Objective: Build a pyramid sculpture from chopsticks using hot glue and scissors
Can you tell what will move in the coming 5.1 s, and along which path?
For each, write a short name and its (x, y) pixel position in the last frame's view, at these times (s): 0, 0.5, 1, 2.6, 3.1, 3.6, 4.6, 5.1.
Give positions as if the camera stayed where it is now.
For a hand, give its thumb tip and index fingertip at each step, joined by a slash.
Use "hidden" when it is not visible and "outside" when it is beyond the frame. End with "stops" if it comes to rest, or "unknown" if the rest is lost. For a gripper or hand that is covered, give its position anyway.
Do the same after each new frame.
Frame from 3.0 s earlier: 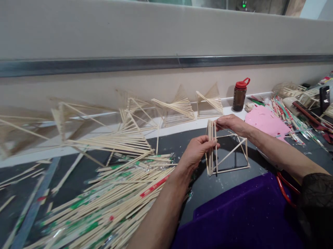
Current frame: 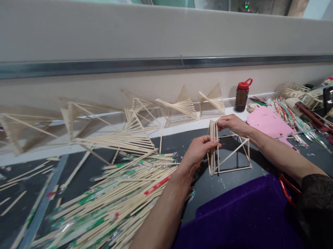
single wooden chopstick: (218, 149) (218, 149) (218, 149) (219, 144) (219, 144) (220, 146) (217, 140) (217, 146)
pink hot glue gun: hidden hidden hidden hidden hidden hidden (292, 149) (285, 141)
left hand: (221, 142)/(218, 143) (220, 142)/(219, 142) (221, 142)/(219, 143) (221, 157)/(220, 158) (221, 158)/(219, 159) (224, 157)/(221, 157) (226, 152)/(221, 151) (228, 157)/(223, 154)
right hand: (215, 124)/(216, 128) (216, 123)/(218, 129) (216, 119)/(215, 126) (215, 119)/(218, 123) (215, 120)/(219, 125) (215, 118)/(217, 126) (284, 118)/(281, 123) (287, 143)/(289, 144)

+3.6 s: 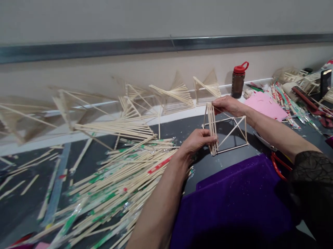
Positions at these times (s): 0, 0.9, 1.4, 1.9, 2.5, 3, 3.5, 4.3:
chopstick pyramid frame: (224, 129) (221, 129) (220, 132) (219, 132) (218, 131) stops
single wooden chopstick: (215, 129) (212, 124) (212, 129) (212, 129) (212, 128) (210, 128) (209, 126) (209, 125)
pink hot glue gun: hidden (282, 129) (278, 126) (278, 119) (278, 105) (264, 107) (272, 105) (273, 151)
pink paper sheet: (265, 106) (265, 106) (265, 106) (267, 111) (270, 120) (257, 117) (259, 119) (259, 119)
left hand: (219, 140)/(217, 140) (221, 135)/(217, 135) (223, 139)/(218, 138) (222, 139)/(219, 140) (222, 139)/(218, 138) (219, 138)/(216, 139) (218, 138)/(215, 138) (216, 136)/(213, 135)
right hand: (209, 103)/(212, 110) (275, 99)/(273, 106) (279, 127)/(282, 128) unknown

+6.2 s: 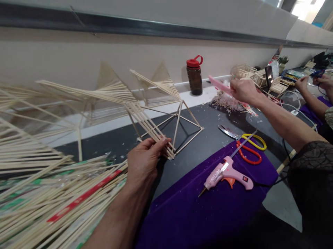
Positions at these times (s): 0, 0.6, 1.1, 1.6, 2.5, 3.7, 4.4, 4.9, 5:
pink hot glue gun: (225, 173) (225, 173) (225, 173) (225, 173) (225, 173) (226, 173) (227, 174) (227, 172) (224, 163)
pink paper sheet: (223, 86) (225, 102) (227, 96) (225, 100) (225, 105) stops
right hand: (232, 90)/(232, 89) (221, 116)/(221, 112) (225, 109)/(224, 105) (231, 105)/(230, 101) (231, 114)/(230, 109) (232, 174)/(242, 174) (232, 177)/(242, 176) (235, 178)/(235, 172) (231, 176)/(229, 170)

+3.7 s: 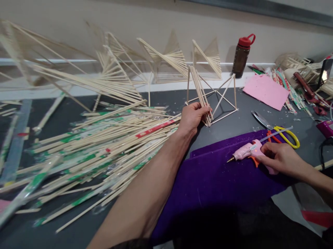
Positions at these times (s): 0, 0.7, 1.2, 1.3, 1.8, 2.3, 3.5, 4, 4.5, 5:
pink hot glue gun: (253, 151) (255, 152) (261, 147) (263, 137) (243, 108) (241, 115) (236, 117) stops
right hand: (257, 156)/(264, 160) (257, 158)/(265, 161) (264, 157)/(262, 153) (263, 152)/(258, 149) (242, 117)/(242, 110) (241, 125)/(241, 124) (235, 128)/(235, 128) stops

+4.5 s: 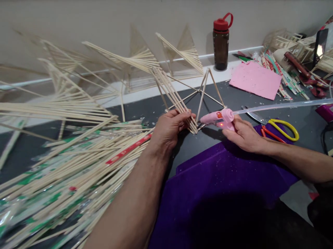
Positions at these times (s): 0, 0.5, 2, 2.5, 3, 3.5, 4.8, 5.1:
pink hot glue gun: (221, 119) (220, 119) (221, 120) (220, 121) (245, 107) (282, 83) (262, 94) (262, 94)
right hand: (223, 131)/(221, 128) (223, 132)/(221, 129) (223, 132)/(222, 130) (222, 133)/(220, 129) (237, 120)/(237, 116) (279, 84)/(281, 83) (198, 125)/(198, 128) (196, 126)/(198, 129)

